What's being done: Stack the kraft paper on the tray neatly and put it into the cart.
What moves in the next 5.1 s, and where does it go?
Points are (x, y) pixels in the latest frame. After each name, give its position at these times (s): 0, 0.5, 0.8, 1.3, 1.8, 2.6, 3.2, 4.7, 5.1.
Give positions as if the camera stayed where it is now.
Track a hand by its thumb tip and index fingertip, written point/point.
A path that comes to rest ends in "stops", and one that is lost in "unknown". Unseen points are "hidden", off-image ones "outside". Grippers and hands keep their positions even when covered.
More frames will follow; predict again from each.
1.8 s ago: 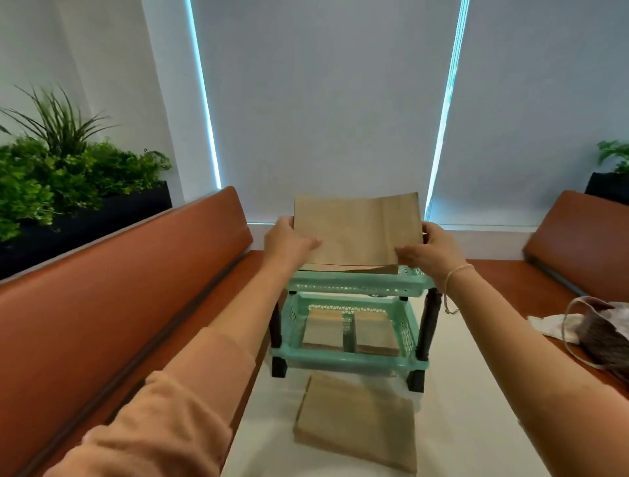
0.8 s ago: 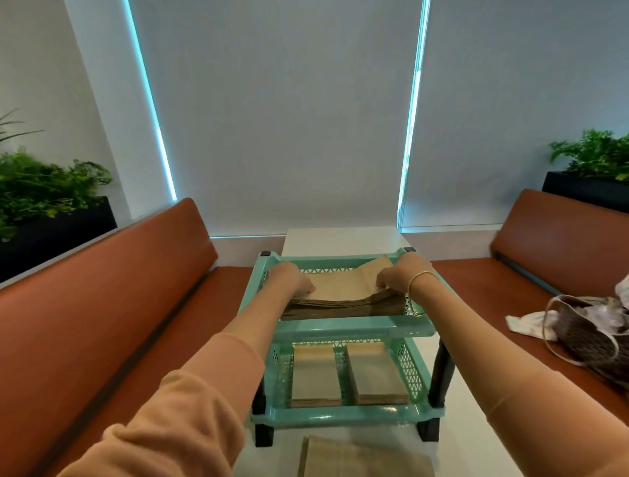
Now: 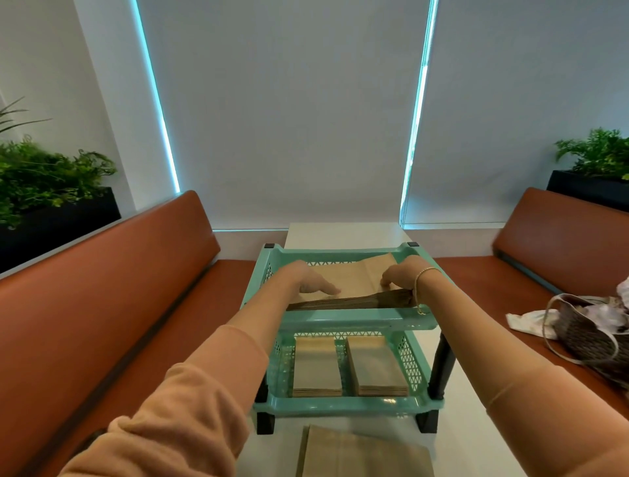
stack of kraft paper bags: (366, 454) (366, 454) (366, 454) (366, 454) (361, 465) (362, 457) outside outside outside
left hand: (339, 290)/(306, 274) (325, 307)/(308, 294) (325, 309)/(306, 295) (380, 310)/(372, 302) (326, 475)/(307, 460) outside/(329, 460) outside outside outside
right hand: (384, 284)/(391, 286) (382, 286)/(392, 286) (384, 284)/(391, 287) (396, 333)/(393, 318) outside/(424, 473) outside/(439, 448) outside outside outside

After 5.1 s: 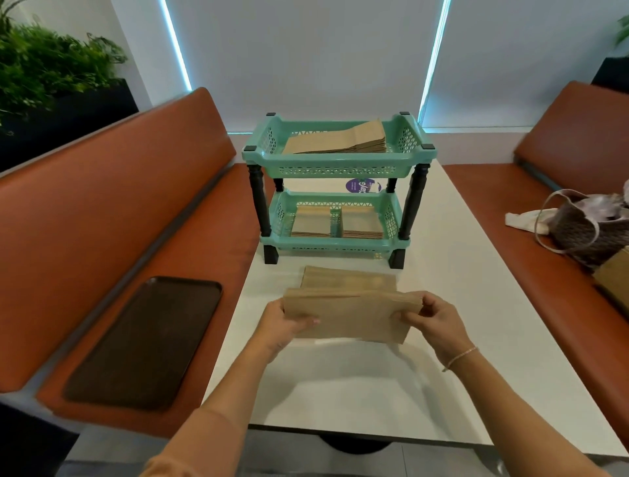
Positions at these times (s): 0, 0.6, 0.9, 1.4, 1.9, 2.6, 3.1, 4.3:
stack of kraft paper bags: (352, 315) (355, 320) (354, 318) (359, 321) (364, 316) (363, 174) (339, 107) (338, 132)
left hand: (320, 322)/(314, 300) (336, 308)/(322, 285) (364, 313)/(364, 289) (316, 307)/(317, 294) (320, 316)/(319, 293) (312, 189)/(301, 166) (301, 113)/(292, 108) (308, 135)/(292, 138)
right hand: (397, 320)/(397, 306) (382, 323)/(391, 290) (380, 313)/(368, 291) (395, 321)/(403, 306) (384, 337)/(388, 316) (400, 197)/(412, 170) (379, 109)/(384, 107) (376, 121)/(380, 127)

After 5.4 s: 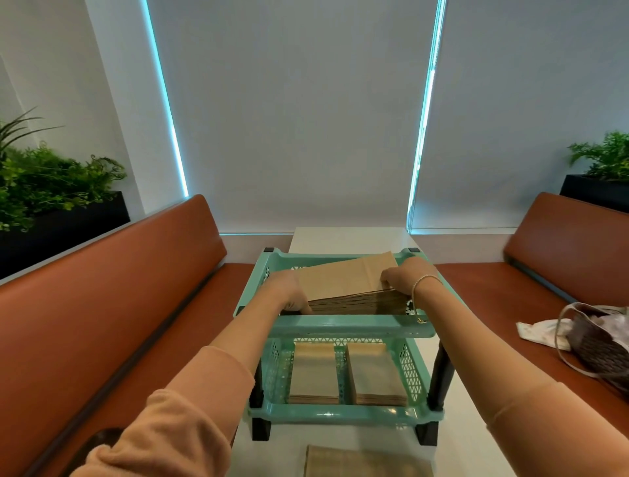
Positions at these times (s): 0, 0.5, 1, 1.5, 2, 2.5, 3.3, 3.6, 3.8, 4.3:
stack of kraft paper bags: (368, 463) (368, 463) (368, 463) outside outside outside (389, 475) (386, 460) (384, 471) (373, 470)
left hand: (313, 310)/(298, 296) (325, 295)/(298, 270) (357, 453)/(340, 459) outside/(305, 476) outside/(330, 463) outside/(327, 465) outside outside/(356, 469) outside/(357, 473) outside/(322, 459)
right hand: (386, 277)/(392, 282) (383, 250)/(409, 245) (412, 432)/(409, 415) outside outside/(430, 472) outside outside outside outside outside/(446, 461)

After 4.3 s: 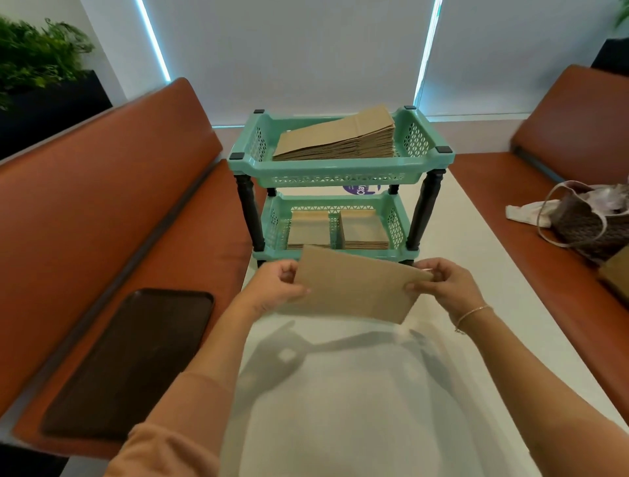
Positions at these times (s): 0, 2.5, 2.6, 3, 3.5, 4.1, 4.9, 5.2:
stack of kraft paper bags: (356, 285) (343, 127) (343, 130) (344, 139) (343, 139) (342, 129) (346, 124) (345, 130)
right hand: (406, 291)/(413, 273) (383, 118)/(385, 113) (376, 121)/(381, 126) (361, 107)/(374, 127) (354, 112)/(369, 128) (358, 122)/(362, 125) (380, 143)/(361, 113) (388, 131)/(390, 86)

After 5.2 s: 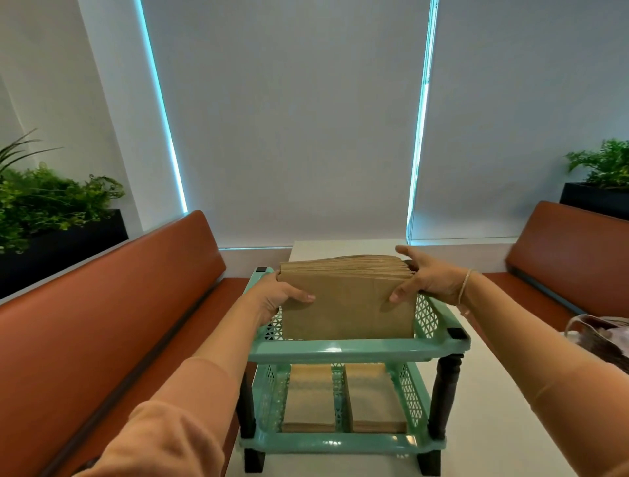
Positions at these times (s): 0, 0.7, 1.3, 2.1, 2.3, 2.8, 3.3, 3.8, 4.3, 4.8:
stack of kraft paper bags: (348, 300) (345, 298) (345, 310) (344, 304) (343, 306) (343, 306) (341, 302) (359, 244) (343, 252) (346, 271)
left hand: (320, 301)/(303, 276) (310, 299)/(305, 277) (361, 309)/(348, 269) (376, 309)/(354, 262) (382, 309)/(356, 263) (377, 309)/(358, 266) (303, 308)/(303, 284) (318, 207)/(268, 204) (345, 311)/(319, 268) (333, 333)/(318, 286)
right hand: (393, 305)/(388, 253) (386, 294)/(367, 255) (375, 310)/(355, 273) (416, 223)/(374, 260) (413, 221)/(372, 265) (381, 305)/(366, 261) (379, 311)/(360, 272) (380, 284)/(376, 260) (348, 301)/(349, 268) (354, 326)/(343, 298)

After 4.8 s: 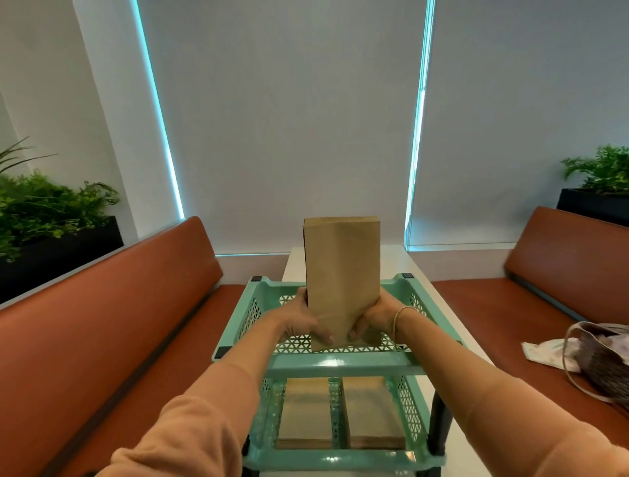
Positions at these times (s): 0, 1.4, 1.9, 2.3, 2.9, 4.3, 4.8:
stack of kraft paper bags: (343, 280) (344, 281) (342, 308) (344, 309) (343, 297) (336, 310) (336, 310)
left hand: (329, 345)/(314, 296) (297, 285)/(295, 253) (315, 288)/(298, 266) (328, 301)/(295, 271) (300, 296)/(299, 292) (295, 301)/(290, 308) unknown
right hand: (351, 338)/(340, 309) (380, 273)/(377, 262) (376, 313)/(373, 299) (376, 314)/(375, 295) (385, 307)/(389, 299) (375, 315)/(383, 312) unknown

